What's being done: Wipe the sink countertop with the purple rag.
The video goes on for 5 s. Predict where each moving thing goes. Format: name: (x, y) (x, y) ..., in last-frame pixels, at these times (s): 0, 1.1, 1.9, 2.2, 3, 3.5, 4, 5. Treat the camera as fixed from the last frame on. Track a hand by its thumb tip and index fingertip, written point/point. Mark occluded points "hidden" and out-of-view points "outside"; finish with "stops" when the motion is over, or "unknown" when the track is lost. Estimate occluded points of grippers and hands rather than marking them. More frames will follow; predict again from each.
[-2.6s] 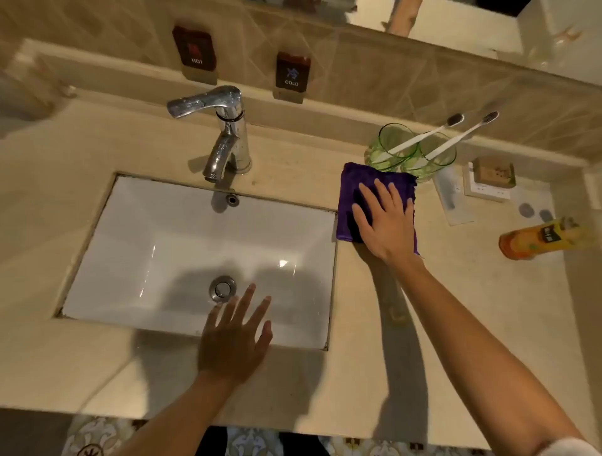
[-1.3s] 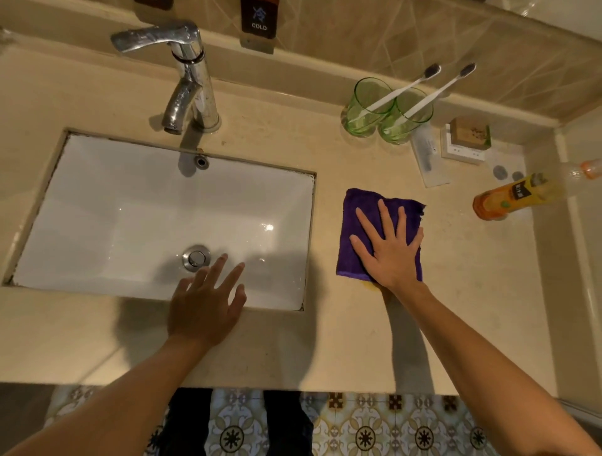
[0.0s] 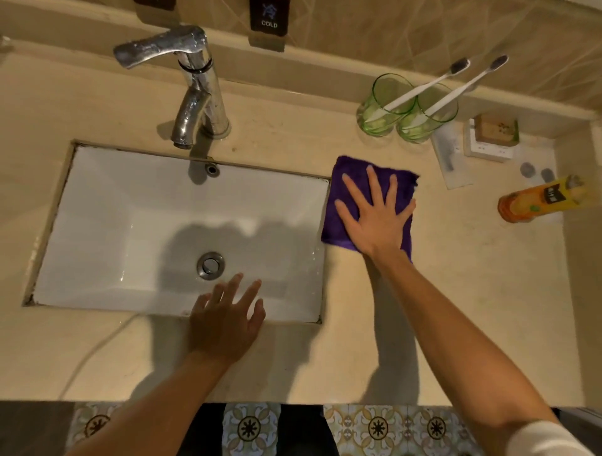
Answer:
purple rag: (370, 207) (374, 354) (379, 180) (378, 204) (365, 365) (273, 365) (78, 356) (355, 360)
left hand: (257, 306)/(254, 292) (258, 306)/(253, 293) (254, 303)/(248, 295) (254, 303)/(248, 295) (195, 304)/(205, 285) outside/(7, 266) outside/(11, 266) outside/(3, 263)
right hand: (341, 203)/(350, 177) (340, 358)/(346, 322) (351, 177)/(358, 153) (350, 203)/(356, 176) (336, 364)/(348, 328) (239, 367)/(254, 327) (22, 361)/(48, 319) (333, 355)/(350, 321)

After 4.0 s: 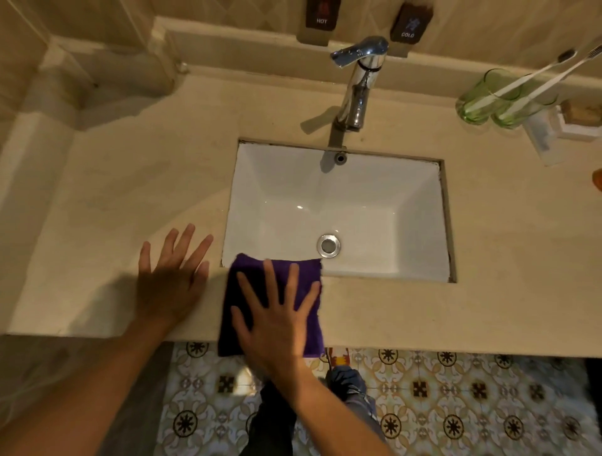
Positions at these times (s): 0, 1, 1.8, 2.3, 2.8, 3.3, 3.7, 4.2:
purple rag: (272, 306) (500, 309) (340, 311) (195, 309) (192, 217) (213, 103) (211, 115) (187, 261)
left hand: (200, 265)/(203, 238) (200, 264)/(202, 234) (197, 263)/(204, 236) (144, 227)/(147, 200) (142, 228)/(149, 204) (147, 230)/(149, 201) (144, 227)/(149, 202) (139, 225)/(145, 199)
right hand: (235, 308)/(243, 276) (479, 305)/(484, 278) (308, 311)/(319, 279) (155, 324)/(162, 288) (165, 214)/(172, 187) (184, 96)/(195, 78) (180, 112)/(190, 91) (153, 269)/(159, 236)

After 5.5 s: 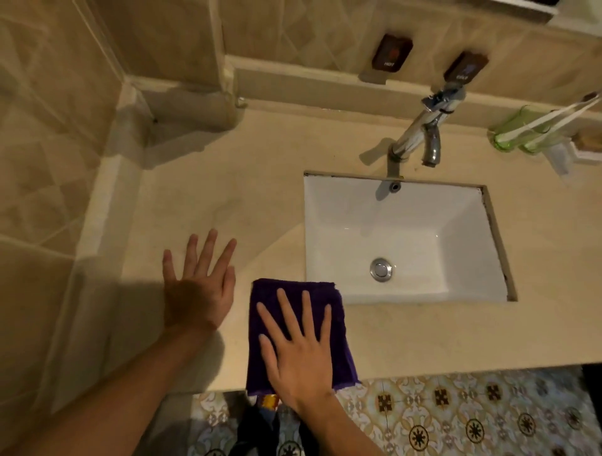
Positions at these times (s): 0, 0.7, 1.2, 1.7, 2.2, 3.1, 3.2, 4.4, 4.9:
purple rag: (300, 336) (278, 162) (281, 131) (368, 143) (289, 140) (355, 141) (331, 141) (360, 158) (404, 168)
left hand: (226, 269)/(226, 240) (226, 269)/(225, 242) (243, 177)/(236, 155) (242, 180)/(237, 155) (245, 179)/(234, 155) (244, 179)/(236, 154) (244, 178)/(237, 154) (244, 179)/(235, 158) (248, 175)/(237, 156)
right hand: (265, 335)/(266, 302) (252, 157)/(252, 137) (255, 126)/(254, 107) (347, 141)/(345, 126) (258, 137)/(255, 116) (329, 140)/(326, 121) (302, 140)/(299, 119) (341, 163)/(333, 143) unknown

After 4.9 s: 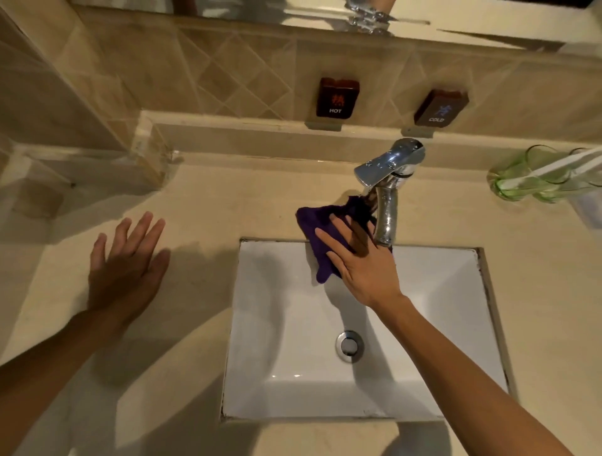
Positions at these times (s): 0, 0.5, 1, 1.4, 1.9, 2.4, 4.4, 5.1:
purple rag: (365, 230) (421, 241) (443, 207) (421, 207) (425, 210) (447, 205) (568, 377) (530, 251)
left hand: (163, 250)/(157, 223) (278, 198)/(278, 177) (296, 206)/(297, 181) (298, 207)/(294, 183) (300, 205)/(298, 180) (298, 205)/(295, 183) (284, 205)/(282, 185) (286, 203)/(284, 179)

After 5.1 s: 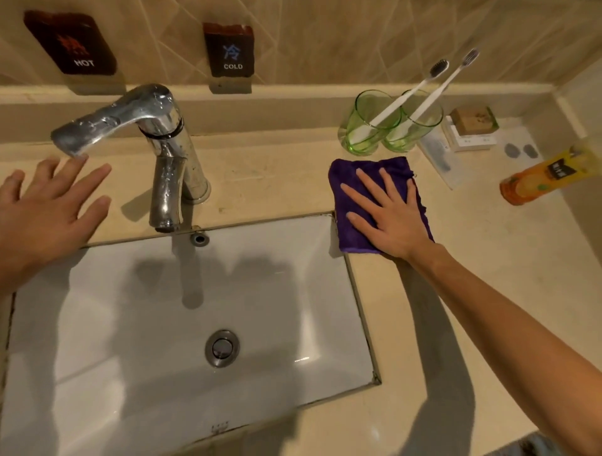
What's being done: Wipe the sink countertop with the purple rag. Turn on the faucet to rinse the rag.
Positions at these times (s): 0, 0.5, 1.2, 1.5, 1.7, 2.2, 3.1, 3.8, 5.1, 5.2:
purple rag: (378, 205) (401, 286) stops
chrome faucet lever handle: (113, 118) (113, 118) (113, 118) (113, 118) (113, 118) (113, 118) (113, 118) (108, 117) (124, 100) (124, 100)
left hand: (99, 196)/(100, 167) (102, 195)/(101, 163) (107, 195)/(106, 162) (79, 200)/(89, 196) (16, 231)/(39, 222) outside (9, 394)/(7, 343) (10, 395)/(9, 342) outside outside
right hand: (352, 213)/(347, 184) (375, 299)/(366, 265) (375, 301)/(362, 262) (374, 269)/(368, 256) (348, 241)/(346, 232) (235, 338)/(235, 338) (72, 186)/(78, 104) (57, 137)/(64, 97) (128, 26)/(142, 87) (142, 7)/(164, 100)

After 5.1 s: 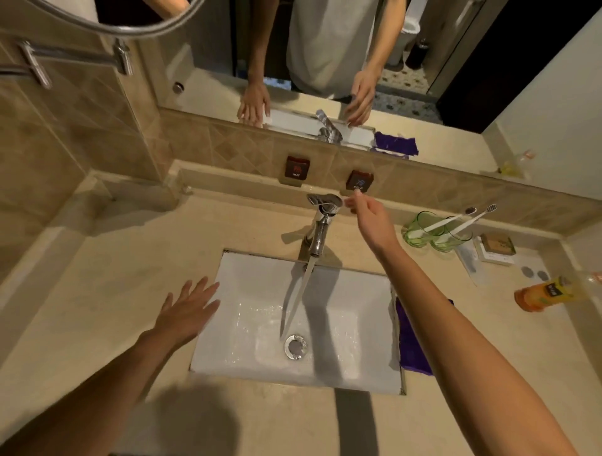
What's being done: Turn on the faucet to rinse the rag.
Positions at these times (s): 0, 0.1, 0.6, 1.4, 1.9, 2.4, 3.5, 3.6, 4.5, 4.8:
purple rag: (420, 338) (420, 338) (420, 338) (420, 338) (420, 338) (420, 338) (427, 338) (427, 338) (380, 328) (324, 322)
left hand: (216, 302)/(216, 285) (214, 287)/(216, 286) (246, 260)/(246, 240) (302, 338)/(298, 311) (387, 353)/(374, 326) (431, 328)/(403, 310) (413, 324)/(404, 329) (415, 322)/(410, 328) (363, 316)/(360, 303) (300, 306)/(302, 295)
right hand: (357, 191)/(343, 202) (368, 191)/(352, 209) (399, 254)/(392, 250) (379, 346)/(386, 314) (450, 354)/(447, 324) (495, 339)/(494, 318) (455, 333)/(464, 340) (455, 335)/(459, 340) (412, 325)/(405, 314) (356, 319)/(350, 307)

